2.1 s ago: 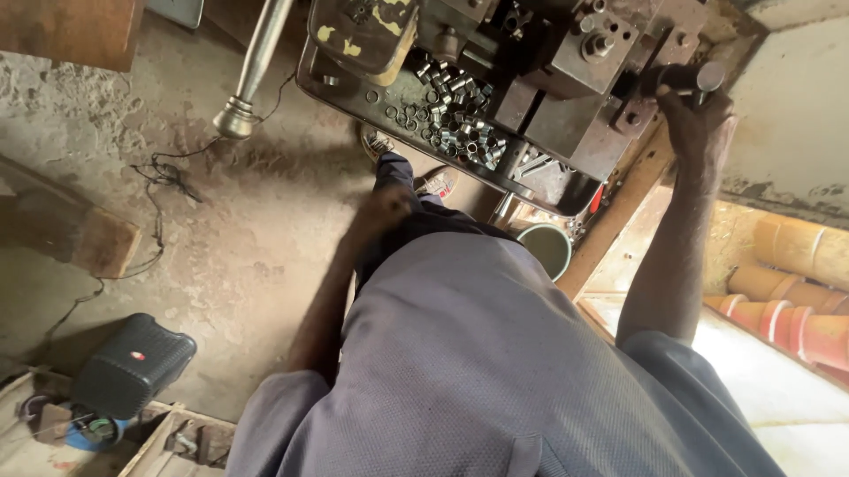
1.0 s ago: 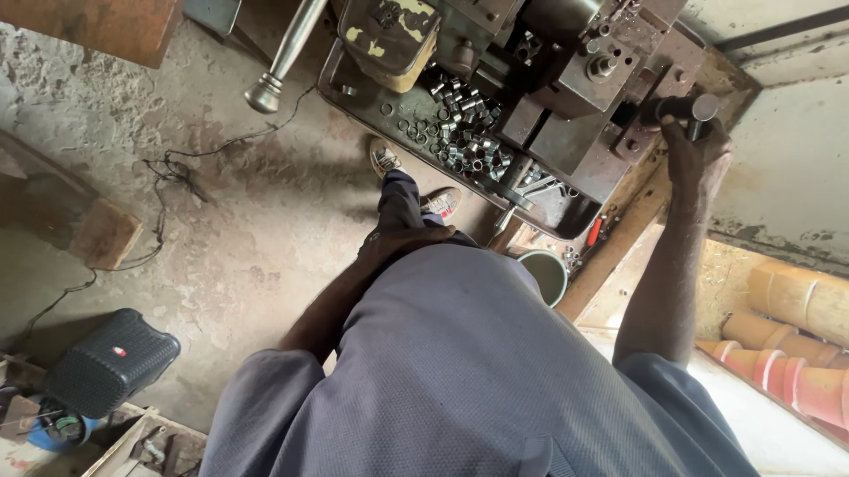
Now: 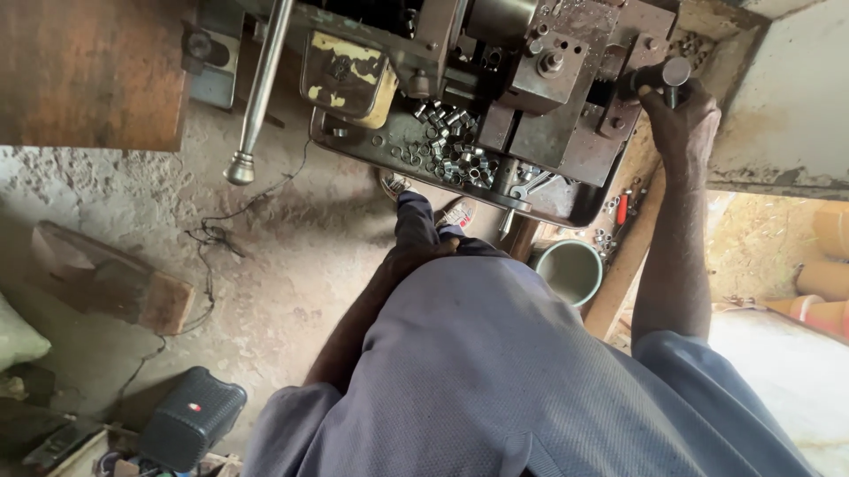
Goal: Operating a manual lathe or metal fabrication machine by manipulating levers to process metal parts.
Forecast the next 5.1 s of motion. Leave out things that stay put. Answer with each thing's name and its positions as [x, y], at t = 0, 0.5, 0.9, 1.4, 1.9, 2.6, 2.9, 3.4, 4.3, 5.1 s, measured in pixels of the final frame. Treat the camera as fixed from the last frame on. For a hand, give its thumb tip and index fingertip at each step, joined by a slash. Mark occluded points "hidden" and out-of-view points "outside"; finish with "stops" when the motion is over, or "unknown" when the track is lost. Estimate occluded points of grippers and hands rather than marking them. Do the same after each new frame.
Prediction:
long steel lever with knob: [265, 69] [265, 69] [265, 69] [265, 69] [265, 69] outside outside outside [287, 5] [277, 19]
dark lever with cylindrical hub: [673, 93] [673, 104] [671, 106] [675, 103] [677, 105] [660, 130] [657, 139] [649, 149] [651, 134] [659, 125]
left hand: [451, 241]/[456, 239] [446, 254]/[453, 250] [445, 254]/[455, 238] [437, 248]/[443, 215] [313, 197]/[304, 188] [277, 122]/[226, 77] [162, 99]/[147, 75] [129, 95]/[116, 71] [166, 123]/[158, 119] [168, 107]/[165, 110]
right hand: [645, 92]/[667, 79] [650, 97]/[663, 81] [646, 100]/[660, 81] [648, 98]/[660, 78] [646, 97]/[666, 80] [628, 108]/[655, 128] [623, 113]/[650, 123] [617, 126]/[644, 150] [625, 111]/[643, 120] [625, 116]/[651, 138]

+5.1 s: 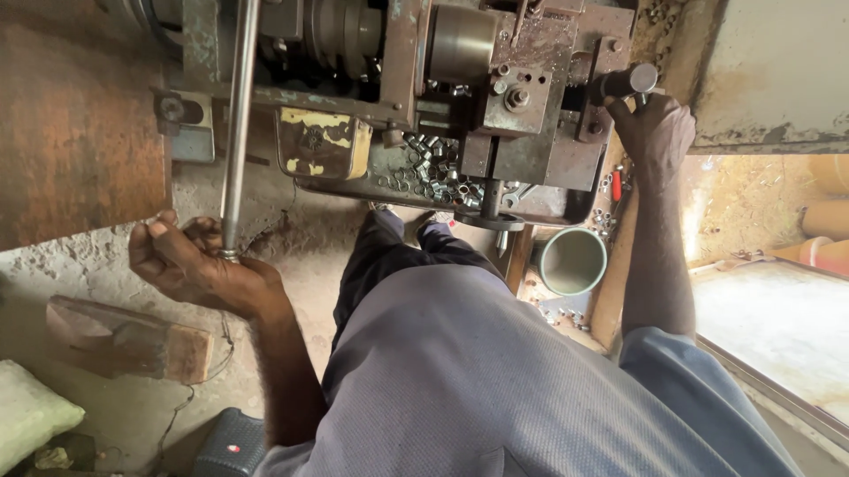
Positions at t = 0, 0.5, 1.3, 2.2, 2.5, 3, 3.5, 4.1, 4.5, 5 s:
long steel lever with knob: [240, 113] [238, 98] [204, 87] [174, 100] [172, 100] [171, 104] stops
dark lever with cylindrical hub: [643, 97] [638, 96] [638, 139] [648, 187] stops
left hand: [157, 226]/[154, 224] [141, 218]/[139, 218] [26, 225]/[50, 202] [15, 214]/[9, 208] [25, 228]/outside outside/[22, 207] outside/[29, 209] outside/[25, 209] outside/[18, 208] outside/[26, 215]
right hand: [607, 104]/[638, 120] [605, 113]/[635, 106] [625, 128]/[652, 78] [483, 237]/[485, 238] [440, 237]/[440, 249] [481, 248]/[475, 248] [495, 255]/[487, 262] [456, 242]/[450, 246] [490, 235]/[476, 255] [543, 227]/[504, 238]

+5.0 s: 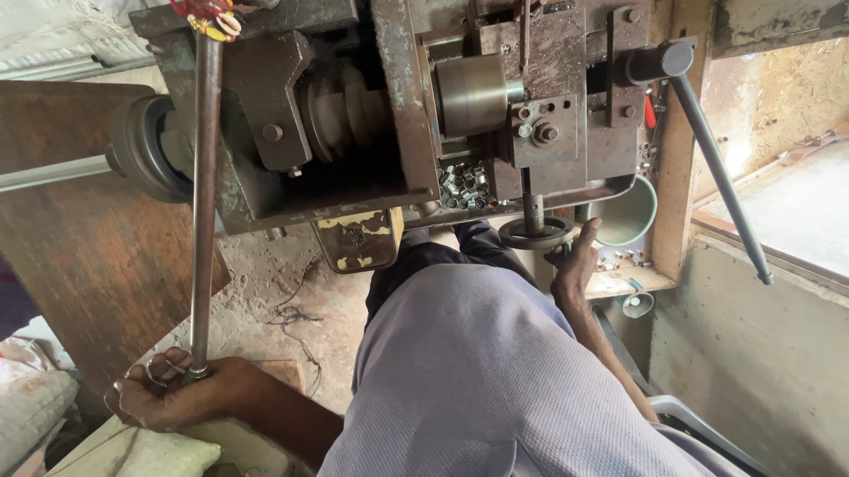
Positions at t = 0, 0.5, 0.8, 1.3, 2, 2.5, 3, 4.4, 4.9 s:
long steel lever with knob: [204, 204] [207, 204] [207, 204] [208, 204] [222, 201] [204, 198] [206, 206] [211, 203] [207, 197]
left hand: [128, 402]/[142, 370] [133, 396]/[152, 368] [131, 397]/[149, 369] [134, 395]/[142, 370] [194, 355]/[159, 379] [116, 396]/[133, 371] [151, 382]/[124, 378] [163, 378]/[138, 371] [109, 405]/[124, 375]
right hand: [600, 224]/[557, 234] [607, 219]/[574, 248] [606, 217]/[568, 246] [539, 236]/[534, 247] [524, 236]/[522, 231] [548, 253]/[539, 253] [584, 224]/[556, 247] [563, 253]/[549, 258] [514, 238]/[511, 235]

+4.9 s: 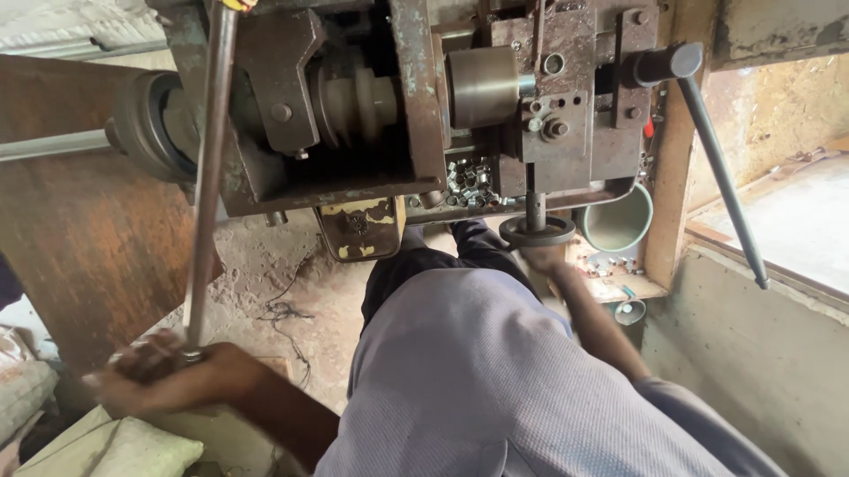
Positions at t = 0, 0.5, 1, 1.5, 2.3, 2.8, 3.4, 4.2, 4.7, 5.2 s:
long steel lever with knob: [208, 183] [208, 188] [208, 188] [212, 190] [227, 183] [204, 185] [207, 185] [208, 182] [228, 185] [208, 183]
left hand: [99, 391]/[116, 361] [155, 367]/[116, 359] [113, 385]/[126, 358] [117, 381]/[136, 357] [197, 352]/[135, 386] [132, 373]/[109, 355] [128, 386]/[113, 356] [114, 379]/[113, 351] [197, 340]/[153, 364] [152, 354]/[110, 360]
right hand: [513, 239]/[510, 236] [510, 251]/[503, 256] [601, 223]/[560, 245] [578, 228]/[551, 246] [532, 232]/[517, 230] [534, 234]/[528, 229] [598, 220]/[558, 239] [499, 240]/[506, 248] [527, 236]/[514, 230] [542, 239]/[538, 234]

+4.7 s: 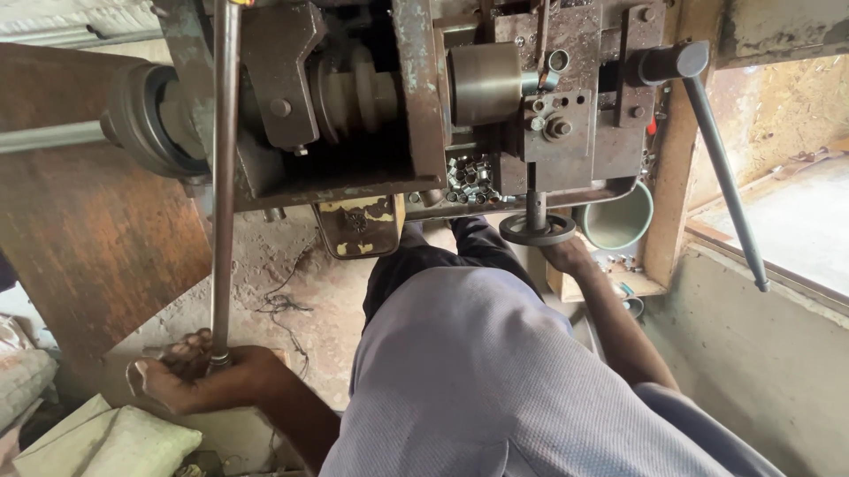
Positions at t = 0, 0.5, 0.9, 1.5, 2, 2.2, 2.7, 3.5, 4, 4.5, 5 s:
long steel lever with knob: [224, 182] [204, 180] stops
left hand: [193, 340]/[149, 364] [147, 354]/[104, 360] [142, 363]/[103, 369] [113, 385]/[105, 356] [113, 378]/[122, 348] [122, 377]/[126, 351] [149, 357]/[109, 355] [142, 354]/[105, 360] [127, 378]/[116, 347] [118, 379]/[129, 354] [148, 349]/[95, 362]
right hand: [527, 235]/[513, 229] [542, 238]/[537, 232] [591, 221]/[556, 228] [597, 218]/[562, 242] [558, 236]/[548, 238] [508, 252]/[503, 256] [536, 253]/[527, 258] [597, 220]/[560, 238] [551, 226]/[535, 238] [519, 259]/[511, 263] [511, 258]/[506, 254]

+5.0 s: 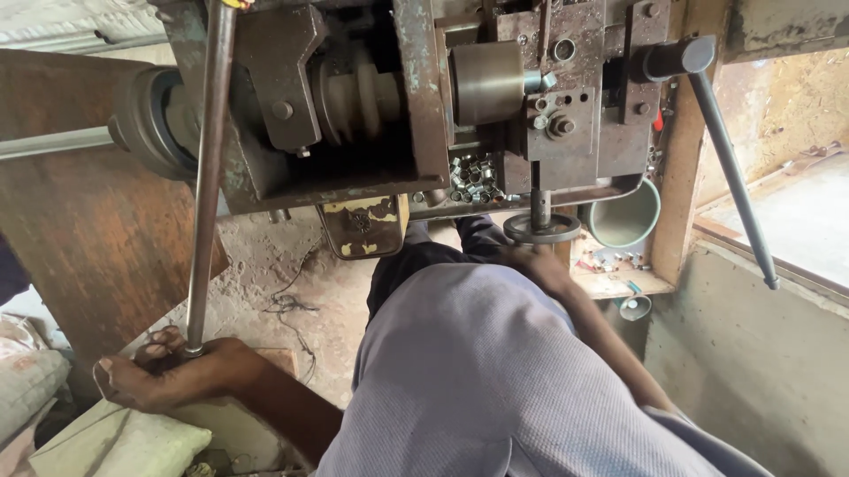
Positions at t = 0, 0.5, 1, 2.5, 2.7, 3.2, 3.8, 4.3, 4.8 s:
left hand: [156, 346]/[104, 360] [147, 357]/[110, 358] [123, 375]/[118, 345] [144, 368]/[117, 346] [126, 372]/[113, 349] [154, 359]/[123, 353] [140, 373]/[125, 349] [138, 372]/[132, 349] [134, 374]/[114, 351]
right hand: [517, 254]/[512, 250] [557, 233]/[533, 246] [604, 215]/[564, 232] [561, 240]/[554, 238] [519, 240]/[520, 241] [607, 216]/[564, 231] [577, 221]/[549, 240] [548, 258]/[533, 262] [504, 251]/[506, 247]

